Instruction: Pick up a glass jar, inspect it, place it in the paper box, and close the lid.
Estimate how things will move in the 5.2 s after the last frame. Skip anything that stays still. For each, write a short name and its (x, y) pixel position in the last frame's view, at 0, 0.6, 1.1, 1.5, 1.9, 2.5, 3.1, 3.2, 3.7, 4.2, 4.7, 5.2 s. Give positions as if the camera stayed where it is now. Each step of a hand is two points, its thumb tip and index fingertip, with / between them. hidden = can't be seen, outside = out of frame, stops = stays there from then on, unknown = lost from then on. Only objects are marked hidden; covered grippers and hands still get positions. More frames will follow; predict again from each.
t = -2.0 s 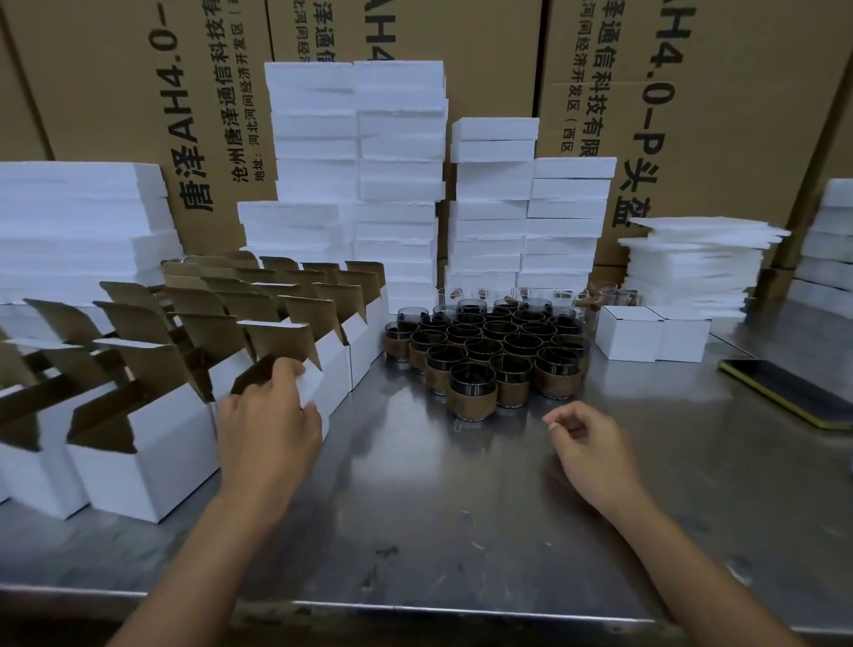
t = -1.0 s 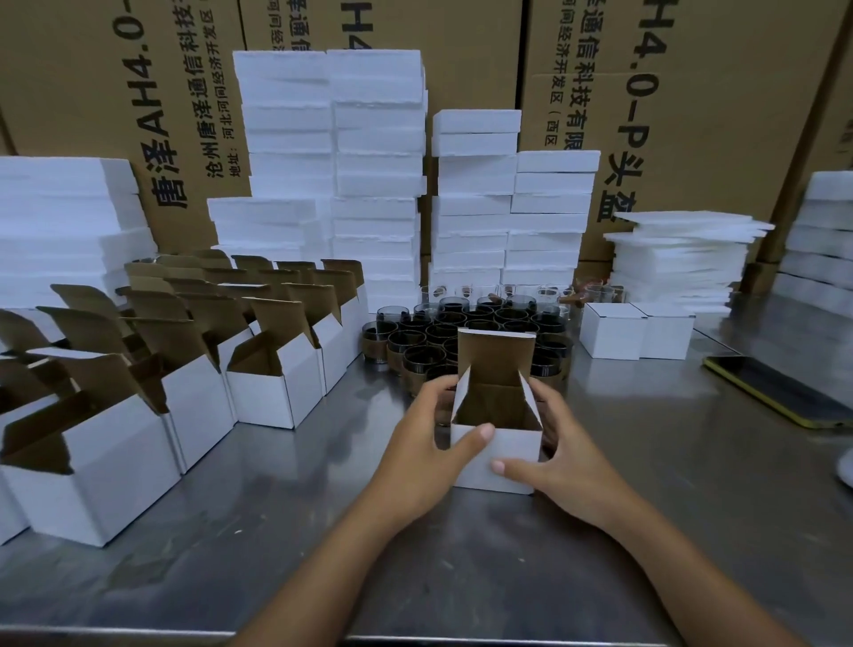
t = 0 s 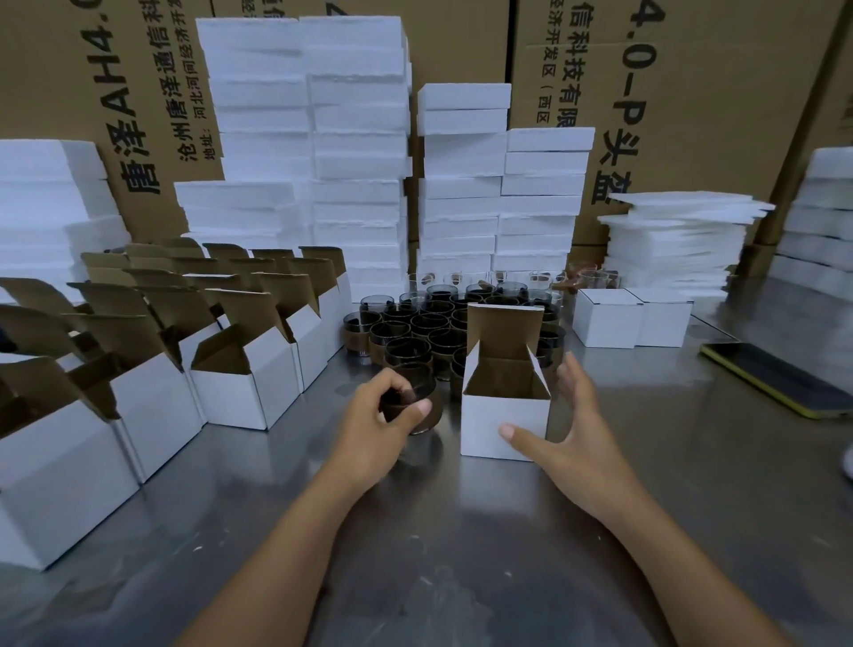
white paper box: (505, 400) (504, 365) (504, 365) (504, 365) (504, 365) (504, 365) (504, 365) (504, 365) (504, 365) (504, 365) (508, 413) (508, 413)
glass jar with brown sleeve: (413, 398) (450, 412) (479, 410) (500, 409) (498, 414) (487, 413) (495, 413) (496, 416) (490, 428) (498, 410) (533, 337) (517, 342)
left hand: (425, 402)/(414, 404) (457, 411)/(451, 372) (460, 405)/(454, 376) (460, 402)/(469, 377) (452, 392)/(481, 385) (460, 413)/(473, 363) (464, 407)/(479, 368) (461, 401)/(479, 370) (469, 417)/(491, 406) (463, 411)/(474, 379) (483, 418)/(493, 375) (483, 415)/(486, 393)
right hand: (499, 424)/(561, 344) (442, 436)/(472, 384) (502, 404)/(463, 398) (535, 387)/(469, 394) (460, 424)/(497, 379) (451, 450)/(501, 373) (451, 445)/(498, 378) (461, 437)/(492, 384) (502, 409)/(459, 422) (480, 412)/(504, 379) (518, 348)/(563, 294) (505, 350)/(539, 300)

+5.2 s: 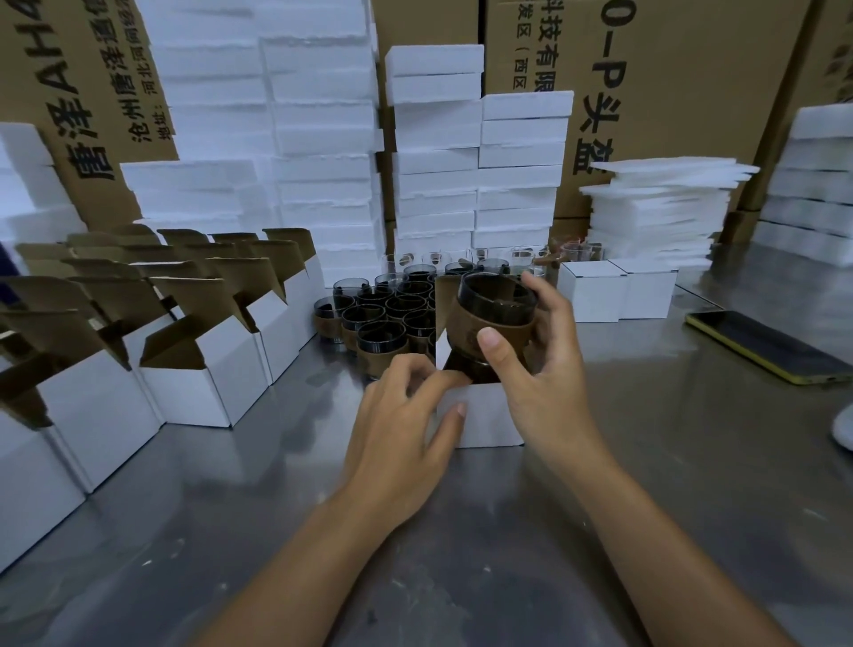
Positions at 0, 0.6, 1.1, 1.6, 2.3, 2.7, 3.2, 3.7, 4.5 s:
white paper box: (480, 398) (476, 406) (470, 407) (466, 400) (468, 406) (463, 410) (469, 420) (462, 416) (489, 412)
glass jar with brown sleeve: (490, 319) (475, 337) (469, 357) (465, 379) (465, 379) hidden hidden hidden hidden
left hand: (458, 400)/(462, 376) (464, 405)/(453, 392) (458, 405)/(446, 394) (460, 402)/(450, 359) (431, 379)/(451, 377) (408, 369)/(435, 362) (448, 382)/(445, 346) (430, 367)/(449, 375) (417, 381)/(430, 361)
right hand: (477, 328)/(513, 272) (460, 368)/(477, 347) (462, 383)/(480, 382) (492, 350)/(469, 340) (485, 373)/(489, 321) (478, 343)/(472, 363) (484, 350)/(484, 367) (474, 368)/(470, 370) (460, 424)/(511, 386)

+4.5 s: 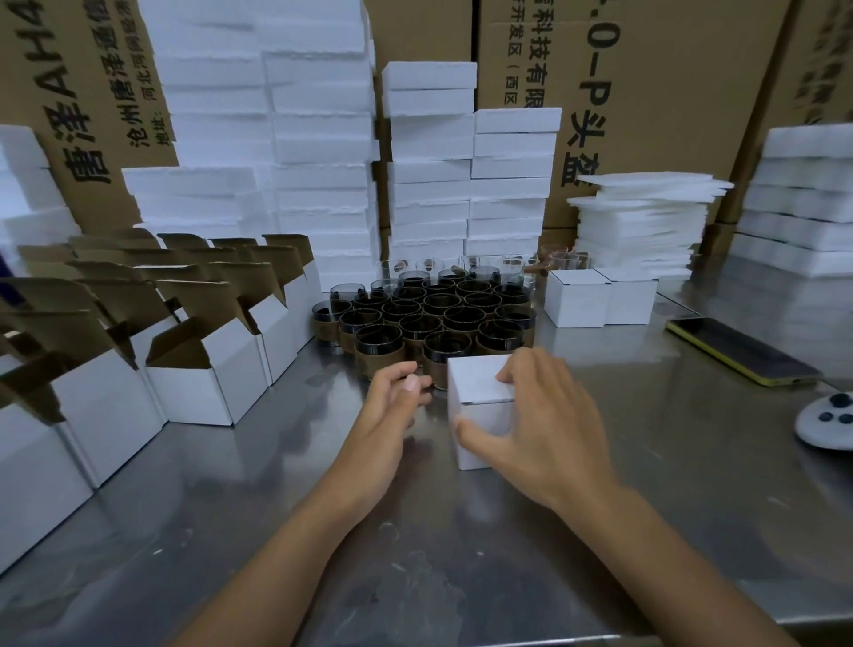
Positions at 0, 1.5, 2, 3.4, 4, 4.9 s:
white paper box: (482, 407) (578, 307) stops
white paper box: (208, 367) (208, 367) (208, 367) (327, 338) (424, 387) (404, 385)
left hand: (415, 379)/(427, 361) (416, 370)/(427, 370) (409, 375)/(416, 372) (354, 361)/(349, 312) (444, 358)/(386, 286) (415, 409)/(383, 344)
right hand: (455, 420)/(502, 384) (570, 314)/(593, 283) (469, 375)/(468, 355) (469, 402)/(464, 378) (433, 430)/(455, 337) (472, 401)/(463, 341)

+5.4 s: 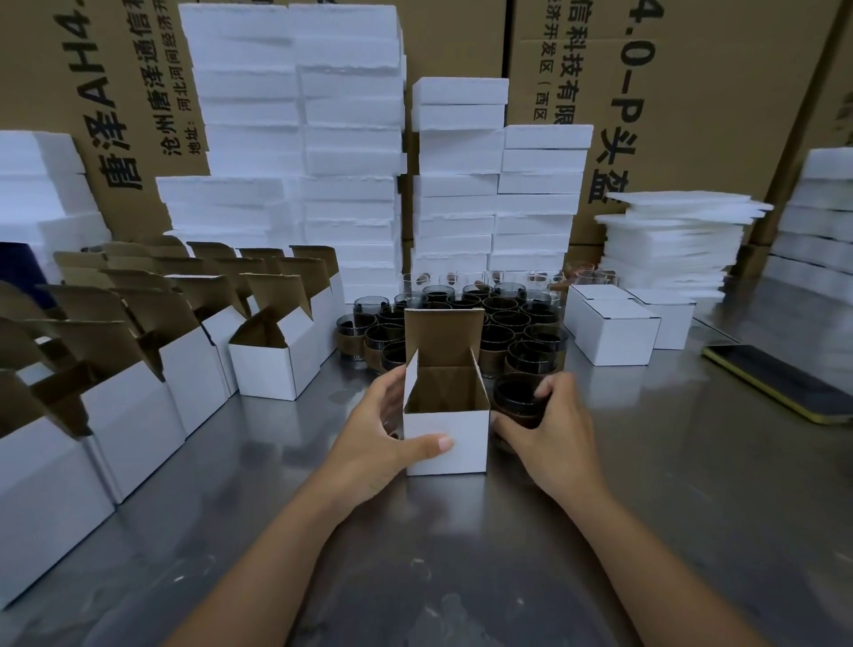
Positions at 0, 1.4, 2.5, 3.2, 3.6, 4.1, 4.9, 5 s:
white paper box: (445, 410) (450, 400) (453, 370) (453, 370) (453, 370) (453, 370) (453, 370) (457, 400)
glass jar with brown sleeve: (518, 404) (538, 386) (502, 401) (489, 396) (488, 391) (508, 393) (509, 388) (507, 384)
left hand: (454, 440)/(414, 361) (429, 407)/(401, 373) (455, 400)/(482, 408) (466, 426)/(462, 369) (469, 427)/(464, 367) (457, 414)/(479, 379) (463, 418)/(477, 373) (450, 404)/(461, 374)
right hand: (489, 408)/(535, 394) (552, 352)/(522, 361) (456, 423)/(508, 355) (453, 424)/(505, 338) (450, 425)/(500, 344) (523, 370)/(488, 373) (502, 371)/(501, 359) (506, 384)/(506, 352)

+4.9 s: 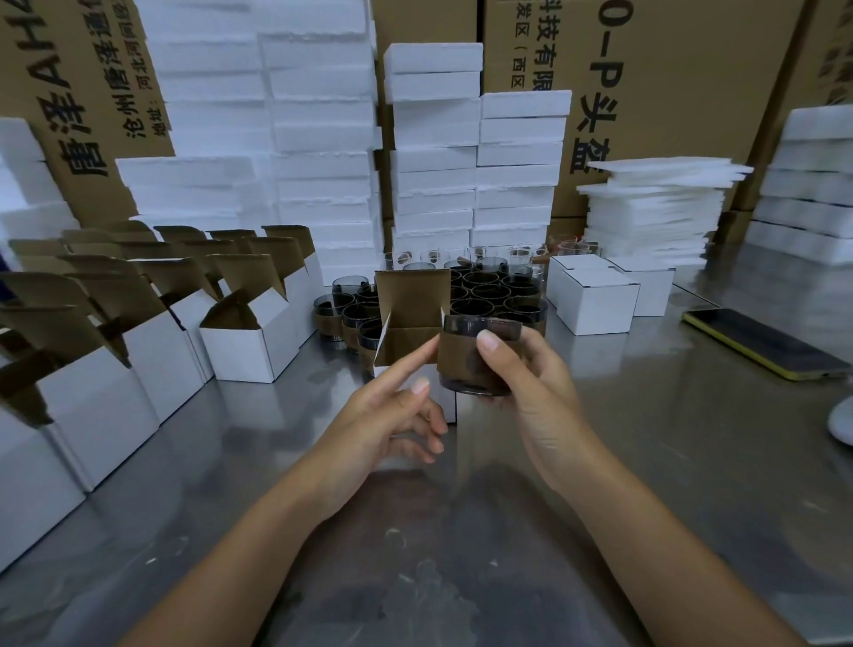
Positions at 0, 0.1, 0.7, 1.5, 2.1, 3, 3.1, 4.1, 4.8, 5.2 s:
white paper box: (413, 350) (415, 363) (426, 377) (467, 409) (459, 400) (465, 396) (465, 397) (458, 406) stops
glass jar with brown sleeve: (478, 355) (477, 351) (476, 336) (476, 337) (460, 365) (464, 377) (464, 377) hidden hidden hidden
left hand: (432, 387)/(448, 342) (421, 374)/(431, 344) (413, 384)/(416, 370) (452, 410)/(444, 397) (452, 412)/(435, 396) (414, 375)/(447, 362) (416, 376)/(447, 367) (426, 378)/(434, 352) (408, 368)/(426, 358) (415, 379)/(415, 343)
right hand: (470, 338)/(473, 328) (474, 350)/(478, 321) (466, 362)/(495, 302) (447, 366)/(490, 292) (448, 374)/(456, 375) (484, 357)/(501, 316) (483, 361)/(498, 312) (465, 354)/(466, 347) (482, 355)/(461, 362) (480, 359)/(466, 355)

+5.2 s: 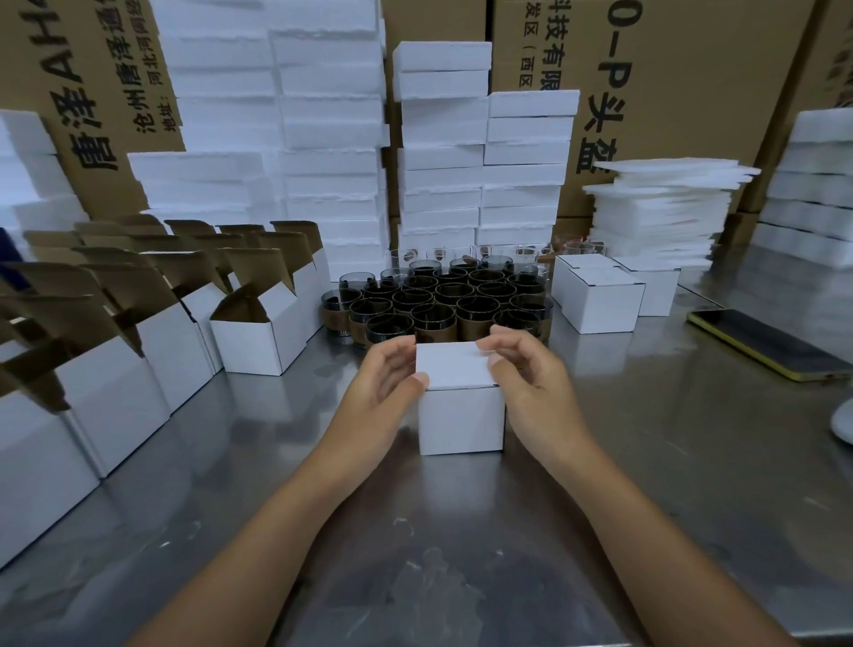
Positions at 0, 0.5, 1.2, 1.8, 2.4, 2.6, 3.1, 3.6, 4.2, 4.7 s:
white paper box: (460, 398) (460, 394) (687, 342) (658, 300) (668, 300) stops
white paper box: (259, 323) (259, 323) (259, 323) (259, 323) (259, 323) (259, 323) (257, 321) (291, 315) (440, 360) (446, 361)
left hand: (422, 373)/(423, 337) (431, 377)/(422, 337) (391, 360)/(398, 355) (391, 367)/(397, 359) (397, 363)/(404, 357) (364, 360)/(372, 353) (264, 337)/(246, 300) (303, 334)/(304, 325) (428, 340)/(413, 313) (423, 334)/(416, 338)
right hand: (487, 354)/(474, 350) (430, 402)/(477, 367) (682, 335)/(722, 320) (659, 278)/(665, 294) (500, 324)/(508, 294) (433, 373)/(432, 344) (432, 391)/(424, 379) (407, 387)/(418, 350) (426, 401)/(477, 312) (430, 385)/(479, 307)

